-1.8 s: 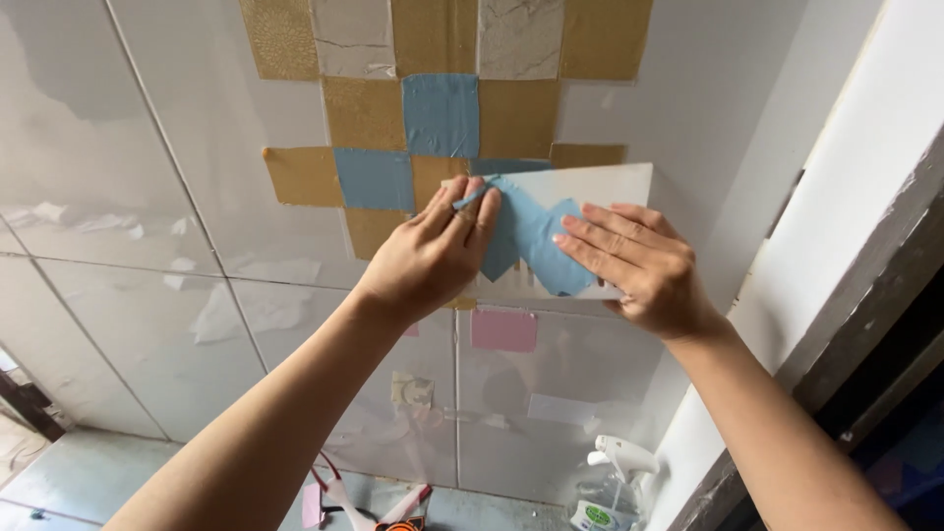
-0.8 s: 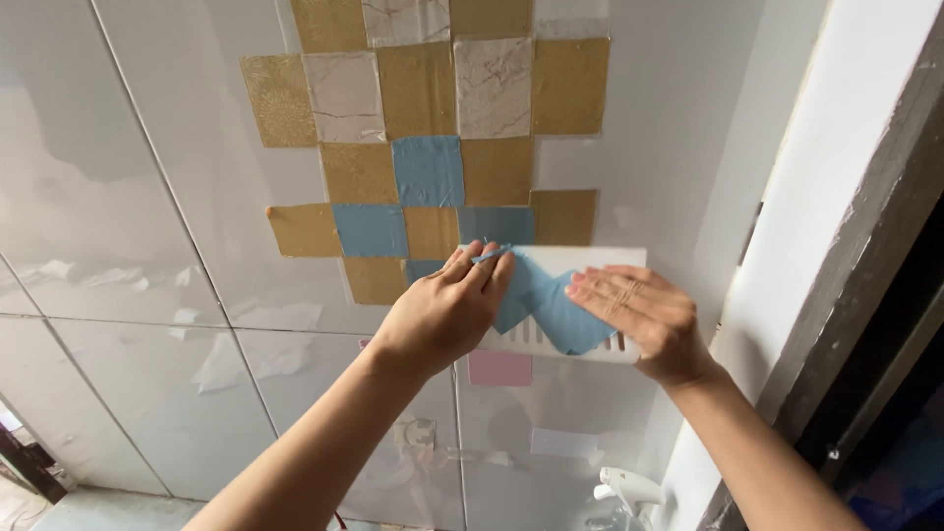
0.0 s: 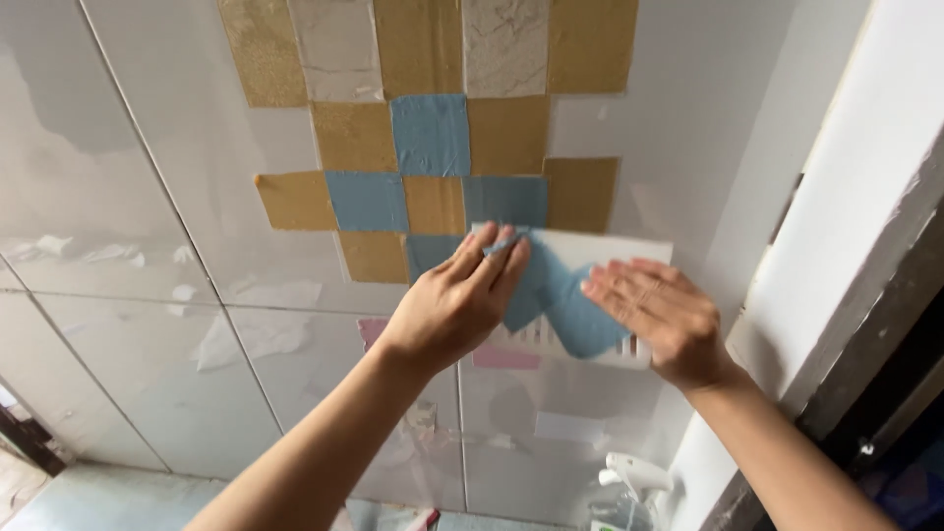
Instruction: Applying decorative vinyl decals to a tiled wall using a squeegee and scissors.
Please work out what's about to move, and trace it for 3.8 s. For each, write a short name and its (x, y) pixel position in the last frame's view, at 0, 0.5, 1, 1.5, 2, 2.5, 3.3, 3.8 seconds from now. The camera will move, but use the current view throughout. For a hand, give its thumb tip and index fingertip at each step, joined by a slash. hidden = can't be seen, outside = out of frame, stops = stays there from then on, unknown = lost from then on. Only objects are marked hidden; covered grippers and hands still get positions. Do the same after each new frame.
white plastic squeegee with blue vinyl patches: (572, 295) outside outside outside outside outside outside outside
thin blue vinyl offcut strip: (503, 243) (519, 518) hidden hidden hidden hidden hidden hidden
left hand: (494, 270)/(513, 233) outside/(525, 512) outside outside outside outside outside outside
right hand: (611, 292)/(588, 280) outside outside outside outside outside outside outside

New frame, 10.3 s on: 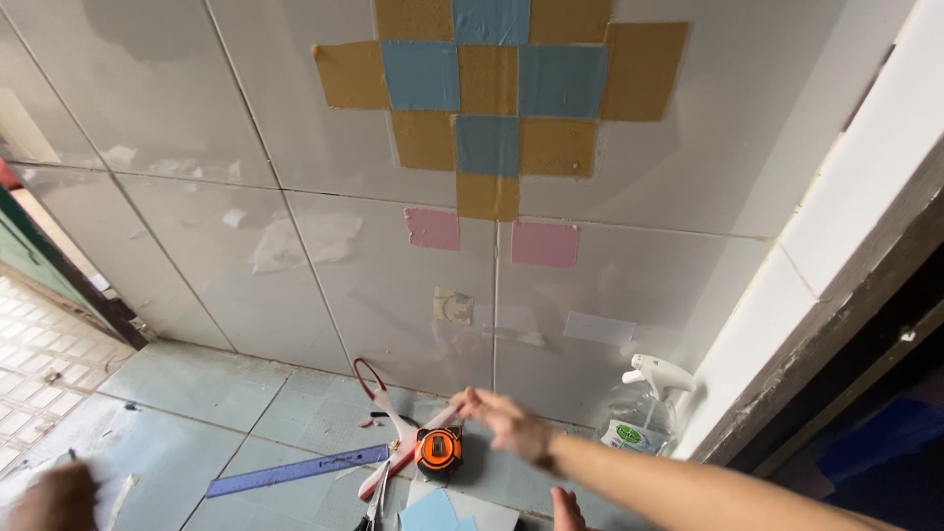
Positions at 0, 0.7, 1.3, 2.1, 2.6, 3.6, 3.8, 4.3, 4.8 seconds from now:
cream floral-patterned vinyl square: (453, 305) (447, 308) (442, 317) (464, 343) (482, 367) (453, 195) outside outside outside
right hand: (469, 398)/(452, 406) (479, 341)/(485, 332) (468, 345)/(462, 347) (462, 330)/(442, 319) (477, 346)/(483, 334) (477, 164)/(489, 164) (509, 20)/outside outside outside

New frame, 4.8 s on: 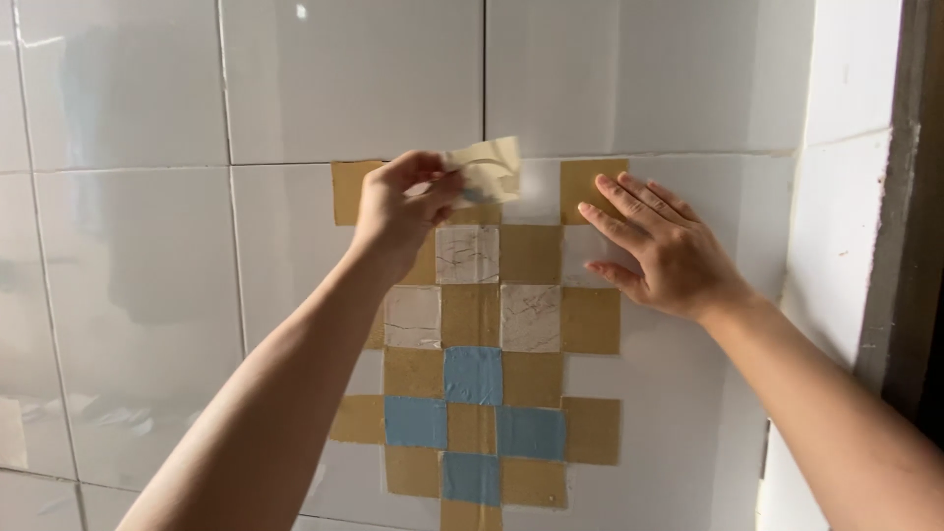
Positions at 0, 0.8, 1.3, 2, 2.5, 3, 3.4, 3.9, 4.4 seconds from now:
cream floral-patterned vinyl square: (485, 173) (524, 192) (522, 193) (527, 176) (522, 184) stops
left hand: (458, 178)/(458, 174) (501, 192)/(481, 180) (497, 193)/(473, 176) (525, 158)/(530, 117) (528, 165)/(530, 120) (525, 163)/(526, 118) (526, 165)/(528, 121) (528, 166)/(531, 127) (527, 166)/(536, 117)
right hand: (589, 266)/(584, 208) (571, 270)/(575, 201) (551, 280)/(562, 199) (551, 280)/(570, 195) (549, 278)/(570, 190) (548, 279)/(551, 208) (550, 280)/(547, 213) stops

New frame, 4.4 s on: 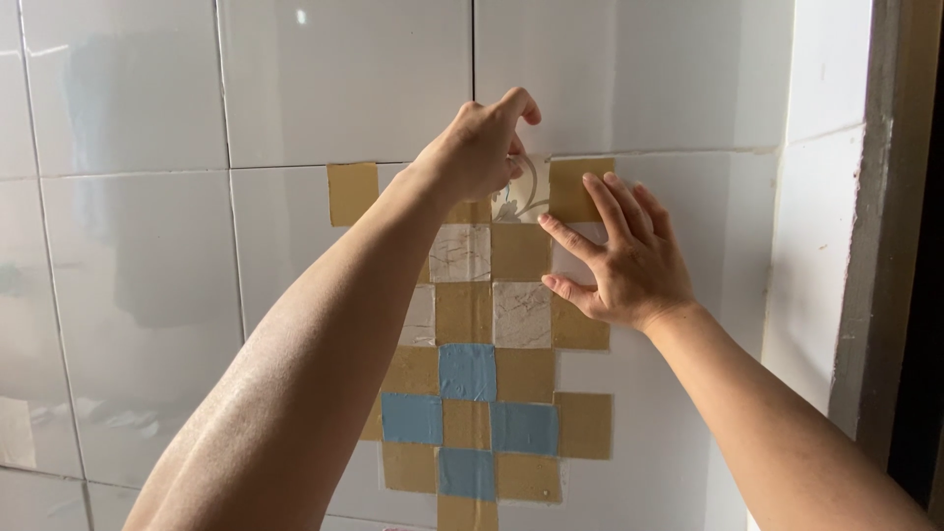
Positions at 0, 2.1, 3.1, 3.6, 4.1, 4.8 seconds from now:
white plastic squeegee with blue vinyl patches: hidden hidden outside (469, 252) (466, 260) (404, 178)
cream floral-patterned vinyl square: (521, 189) hidden (537, 224) stops
left hand: (520, 166)/(529, 117) outside outside/(449, 527) (513, 278)/(524, 224) (509, 295)/(525, 231) (400, 199)/(414, 155)

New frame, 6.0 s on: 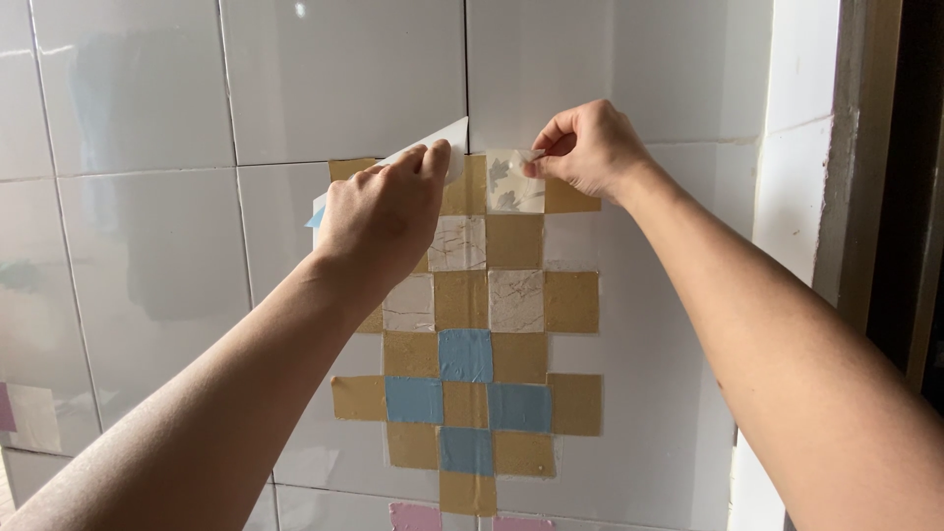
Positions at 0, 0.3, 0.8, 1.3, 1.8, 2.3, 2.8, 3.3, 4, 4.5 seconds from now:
white plastic squeegee with blue vinyl patches: (392, 180) (399, 188) (418, 215) (428, 230) (439, 244) (408, 235) (380, 223) (434, 227) (459, 257) (410, 229)
left hand: (419, 185)/(427, 162) (427, 200)/(434, 171) (455, 227)/(466, 183) (469, 261)/(483, 205) (477, 275)/(489, 224) (445, 257)/(462, 216) (413, 242)/(429, 200) (472, 247)/(492, 206) (503, 287)/(514, 237) (442, 249)/(458, 208)
right hand: (519, 169)/(536, 159) (515, 176)/(533, 161) (514, 172)/(530, 162) (516, 172)/(529, 163) (519, 165)/(532, 160) (528, 164)/(535, 161) (523, 168)/(535, 160) (520, 168)/(533, 160) (511, 170)/(527, 139) (514, 254)/(519, 203)

